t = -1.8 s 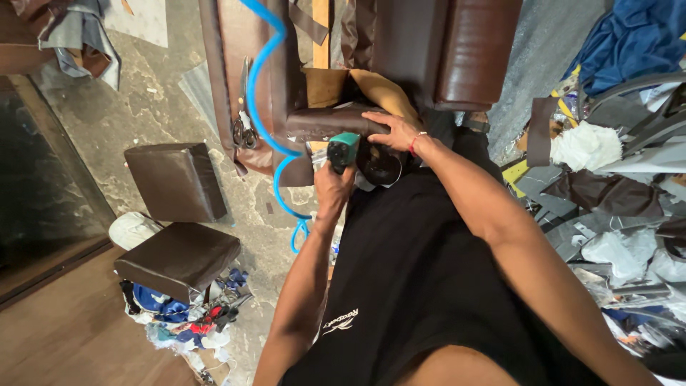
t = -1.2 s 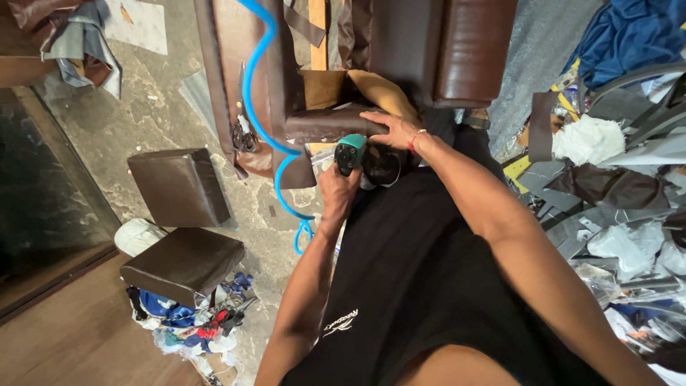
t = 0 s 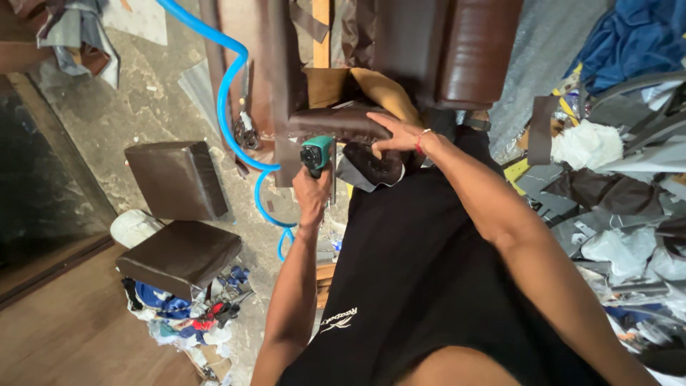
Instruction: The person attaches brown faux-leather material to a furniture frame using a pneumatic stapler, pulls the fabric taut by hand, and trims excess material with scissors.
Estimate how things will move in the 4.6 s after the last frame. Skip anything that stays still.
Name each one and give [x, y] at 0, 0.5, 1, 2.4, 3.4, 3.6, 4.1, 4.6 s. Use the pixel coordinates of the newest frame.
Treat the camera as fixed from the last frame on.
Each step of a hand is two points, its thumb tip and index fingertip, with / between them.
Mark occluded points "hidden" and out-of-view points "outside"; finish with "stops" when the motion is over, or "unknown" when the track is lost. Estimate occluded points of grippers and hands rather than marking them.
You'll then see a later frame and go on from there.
green pneumatic stapler: [316, 154] [334, 154] [329, 150] [269, 137] [266, 132] [274, 137] [317, 164] [330, 164]
brown faux-leather armrest cover: [373, 157] [375, 154] [375, 152] [358, 165] [345, 163] [347, 167] [359, 164] [367, 164]
left hand: [330, 164]/[323, 168] [346, 162]/[334, 166] [339, 166]/[328, 165] [298, 163]/[294, 145] [283, 160]/[274, 132] [288, 155]/[284, 128] [325, 176]/[319, 169] [337, 173]/[330, 168]
right hand: [375, 148]/[368, 113] [374, 141]/[369, 115] [381, 132]/[376, 116] [342, 155]/[342, 151] [337, 150]/[337, 147] [338, 151]/[340, 148] [344, 150]/[354, 136] [351, 141]/[354, 119]

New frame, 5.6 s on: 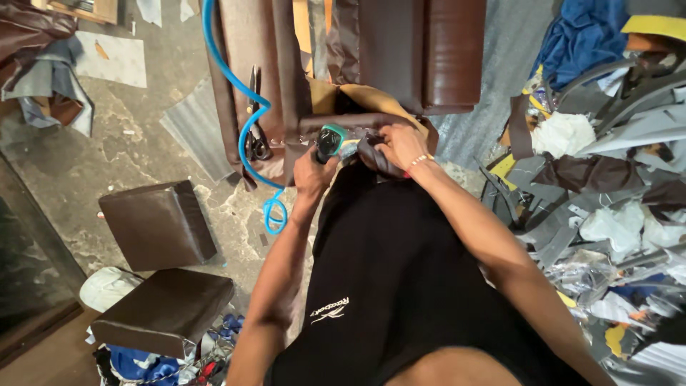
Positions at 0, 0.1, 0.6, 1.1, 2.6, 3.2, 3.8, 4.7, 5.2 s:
green pneumatic stapler: [329, 143] [336, 145] [340, 153] [353, 154] [356, 149] [336, 137] [371, 159] [289, 129] [288, 135]
brown faux-leather armrest cover: [378, 151] [378, 153] [380, 153] [384, 155] [391, 157] [379, 151] [394, 155] [376, 151] [349, 166]
left hand: [338, 154]/[327, 147] [345, 157]/[333, 151] [346, 167]/[337, 156] [359, 165]/[347, 156] [362, 161]/[350, 150] [346, 151]/[333, 145] [374, 172]/[365, 162] [311, 145]/[293, 119] [312, 160]/[291, 133]
right hand: [378, 143]/[382, 135] [374, 141]/[379, 136] [370, 135]/[372, 133] [369, 132]/[371, 131] [376, 126]/[380, 111] [387, 150]/[391, 144] [393, 146]/[396, 145] [382, 153]/[388, 140] [431, 214]/[438, 194]

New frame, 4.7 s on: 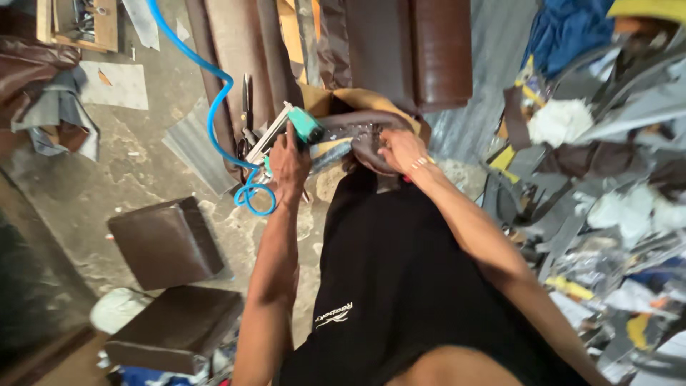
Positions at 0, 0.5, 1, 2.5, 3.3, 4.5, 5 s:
brown faux-leather armrest cover: [372, 146] [344, 157] [348, 166] [360, 151] [363, 147] [368, 135] [368, 137]
left hand: [309, 147]/[290, 122] [311, 162]/[289, 137] [362, 178]/[355, 161] [392, 158]/[390, 154] [391, 156]/[389, 156] [389, 164]/[383, 156] [393, 157]/[390, 156]
right hand: [379, 147]/[383, 135] [427, 194]/[432, 175] [440, 173]/[442, 157] [393, 152]/[390, 149] [392, 155]/[392, 149] [397, 155]/[390, 146] [398, 149]/[396, 149]

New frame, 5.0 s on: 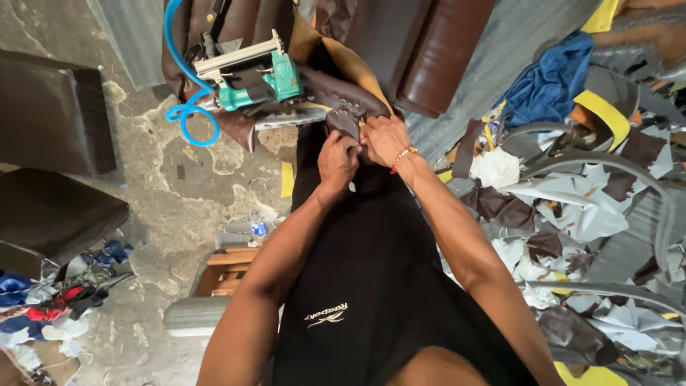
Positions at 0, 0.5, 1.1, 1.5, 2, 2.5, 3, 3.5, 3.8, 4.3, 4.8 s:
green pneumatic stapler: [253, 78] [253, 78] [248, 76] [297, 117] [333, 152] [321, 148] [278, 93] stops
brown faux-leather armrest cover: [350, 124] [348, 124] [349, 134] [349, 132] [348, 127] [362, 140] [351, 135] stops
left hand: [358, 147]/[356, 145] [356, 145]/[353, 143] [271, 106]/[262, 69] [304, 131]/[295, 112] [345, 170]/[330, 170] [329, 164]/[318, 149] [288, 119]/[288, 81] [368, 166]/[362, 155] [366, 155]/[364, 153] [365, 157]/[354, 151] [289, 119]/[284, 79]
right hand: [366, 140]/[364, 138] [362, 139]/[363, 139] [358, 136]/[364, 133] [357, 135]/[363, 131] [356, 133]/[361, 130] [376, 135]/[376, 129] [371, 166]/[366, 141] [370, 159]/[367, 145] [371, 165]/[362, 147] [365, 146]/[365, 140] [365, 141]/[365, 138]

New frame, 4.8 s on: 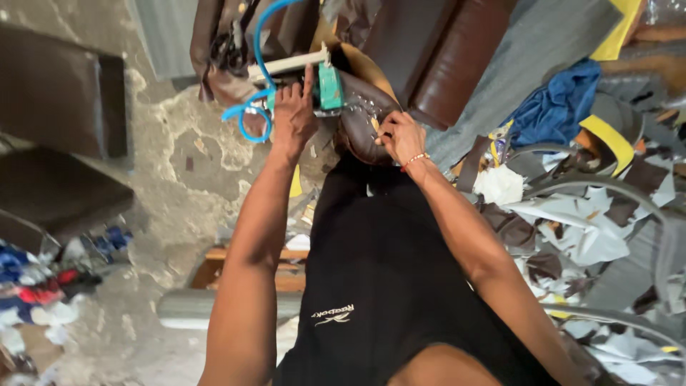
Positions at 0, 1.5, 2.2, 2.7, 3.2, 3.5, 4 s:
green pneumatic stapler: [300, 85] [336, 131] [291, 96] [301, 113] stops
left hand: [308, 109]/[308, 69] [344, 139]/[328, 125] [341, 124]/[328, 99] [386, 147]/[384, 145] [394, 152]/[385, 152] [388, 146]/[386, 148] [386, 163]/[380, 169]
right hand: [379, 137]/[380, 134] [383, 131]/[382, 126] [391, 145]/[389, 131] [384, 132]/[373, 124] [394, 135]/[390, 130] [388, 135]/[385, 132] [382, 141]/[382, 135]

